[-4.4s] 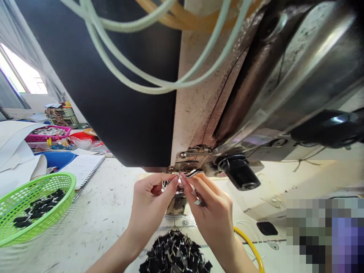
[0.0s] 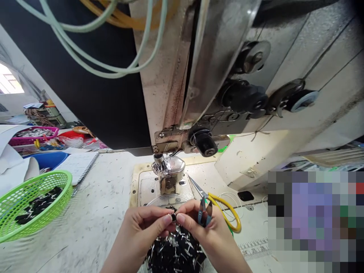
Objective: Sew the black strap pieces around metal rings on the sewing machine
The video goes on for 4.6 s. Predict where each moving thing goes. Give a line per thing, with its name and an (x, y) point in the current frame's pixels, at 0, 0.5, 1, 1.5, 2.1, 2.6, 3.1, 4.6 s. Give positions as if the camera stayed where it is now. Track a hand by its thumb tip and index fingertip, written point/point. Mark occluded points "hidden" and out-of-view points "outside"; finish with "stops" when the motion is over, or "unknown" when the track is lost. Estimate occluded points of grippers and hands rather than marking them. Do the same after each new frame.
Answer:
blue thread snips: (205, 214) (190, 201) (184, 164) (186, 169) (187, 175) (189, 177) (190, 175) (214, 196)
black strap piece with metal ring: (173, 218) (163, 204) (169, 174) (169, 168) (166, 167) (167, 168) (167, 167) hidden
left hand: (173, 216)/(176, 212) (165, 204)/(160, 208) (170, 171)/(163, 179) (166, 162)/(160, 167) (163, 162)/(163, 170) (164, 164)/(162, 167) (163, 165)/(160, 170) (171, 221)/(177, 223)
right hand: (176, 214)/(177, 220) (167, 198)/(170, 206) (171, 161)/(172, 170) (188, 161)/(189, 175) (191, 177)/(168, 164) (192, 180)/(170, 173) (193, 179)/(177, 176) (210, 190)/(206, 183)

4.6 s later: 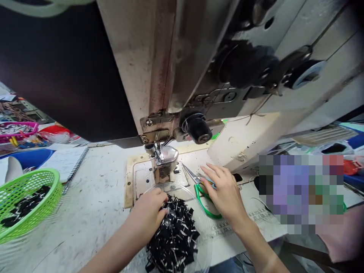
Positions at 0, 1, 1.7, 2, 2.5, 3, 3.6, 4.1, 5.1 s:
blue thread snips: (208, 182) (215, 187) stops
black strap piece with metal ring: hidden (168, 198) (168, 199) (168, 201) (168, 203) (163, 190) (159, 158) (160, 159) hidden
left hand: (167, 209)/(173, 210) (170, 198)/(167, 196) (174, 206)/(177, 210) (173, 205)/(178, 202) (171, 201)/(173, 198) (165, 187)/(163, 193) (158, 153)/(154, 158) (156, 152)/(156, 159) (164, 210)/(167, 197)
right hand: (203, 177)/(200, 170) (175, 202)/(169, 199) (173, 203)/(170, 194) (169, 198)/(167, 202) (168, 206)/(166, 199) (162, 185)/(163, 192) (176, 167)/(161, 160) (175, 164)/(162, 158) (169, 195)/(169, 201)

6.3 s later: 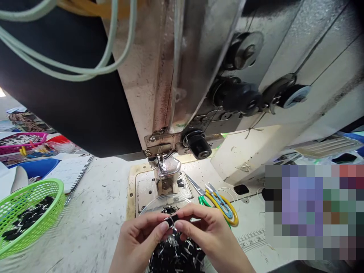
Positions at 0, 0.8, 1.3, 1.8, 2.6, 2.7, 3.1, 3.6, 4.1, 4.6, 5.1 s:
black strap piece with metal ring: (172, 220) (170, 223) (169, 225) (166, 202) (162, 170) (161, 171) (161, 168) hidden hidden hidden hidden
black strap piece with metal ring: hidden hidden hidden hidden hidden hidden hidden hidden hidden (172, 210) (174, 202)
left hand: (170, 223)/(171, 217) (170, 223)/(170, 224) (168, 226)/(170, 224) (170, 199)/(165, 207) (157, 166)/(154, 171) (157, 165)/(156, 170) (161, 161)/(157, 167) (152, 168)/(149, 183) (159, 189)/(159, 207) (175, 209)/(184, 212) (182, 208)/(179, 204)
right hand: (173, 224)/(173, 223) (169, 226)/(170, 224) (170, 221)/(172, 227) (166, 195)/(169, 205) (182, 176)/(166, 176) (182, 175)/(166, 174) (181, 176)/(166, 169) (180, 234)/(177, 236) (178, 227)/(173, 228) (183, 210)/(173, 215) (180, 206)/(177, 203)

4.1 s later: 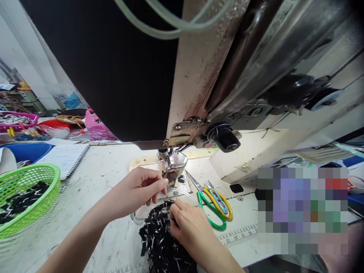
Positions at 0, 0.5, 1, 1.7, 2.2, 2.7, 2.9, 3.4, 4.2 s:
black strap piece with metal ring: hidden (181, 202) (183, 195) (190, 190) (189, 193) (181, 184) (171, 170) (170, 162) (168, 160)
left hand: (169, 181)/(167, 198) (184, 201)/(192, 204) (192, 201)/(188, 197) (191, 188)/(190, 194) (191, 194)/(190, 195) (184, 184)/(180, 190) (175, 166)/(169, 173) (172, 157)/(166, 164) (169, 155)/(167, 159)
right hand: (178, 219)/(173, 220) (191, 202)/(181, 206) (190, 198)/(186, 196) (193, 192)/(189, 192) (190, 196)/(187, 196) (184, 180)/(181, 189) (174, 168)/(173, 176) (188, 172)/(172, 165) (193, 179)/(186, 179)

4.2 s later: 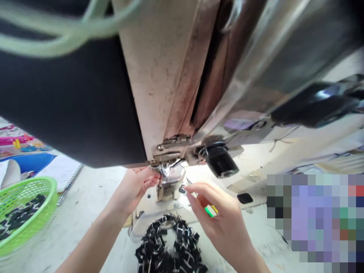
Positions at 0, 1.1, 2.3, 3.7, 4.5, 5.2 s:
black strap piece with metal ring: hidden (178, 233) (172, 224) (165, 179) hidden hidden
left hand: (163, 169)/(161, 173) (181, 231)/(180, 231) (172, 225)/(176, 221) (166, 169)/(161, 174) (160, 207)/(164, 207) (171, 223)/(173, 225)
right hand: (190, 197)/(182, 196) (192, 238)/(176, 236) (172, 225)/(171, 226) (179, 186)/(169, 179) (172, 217)/(170, 221) (175, 220)/(173, 216)

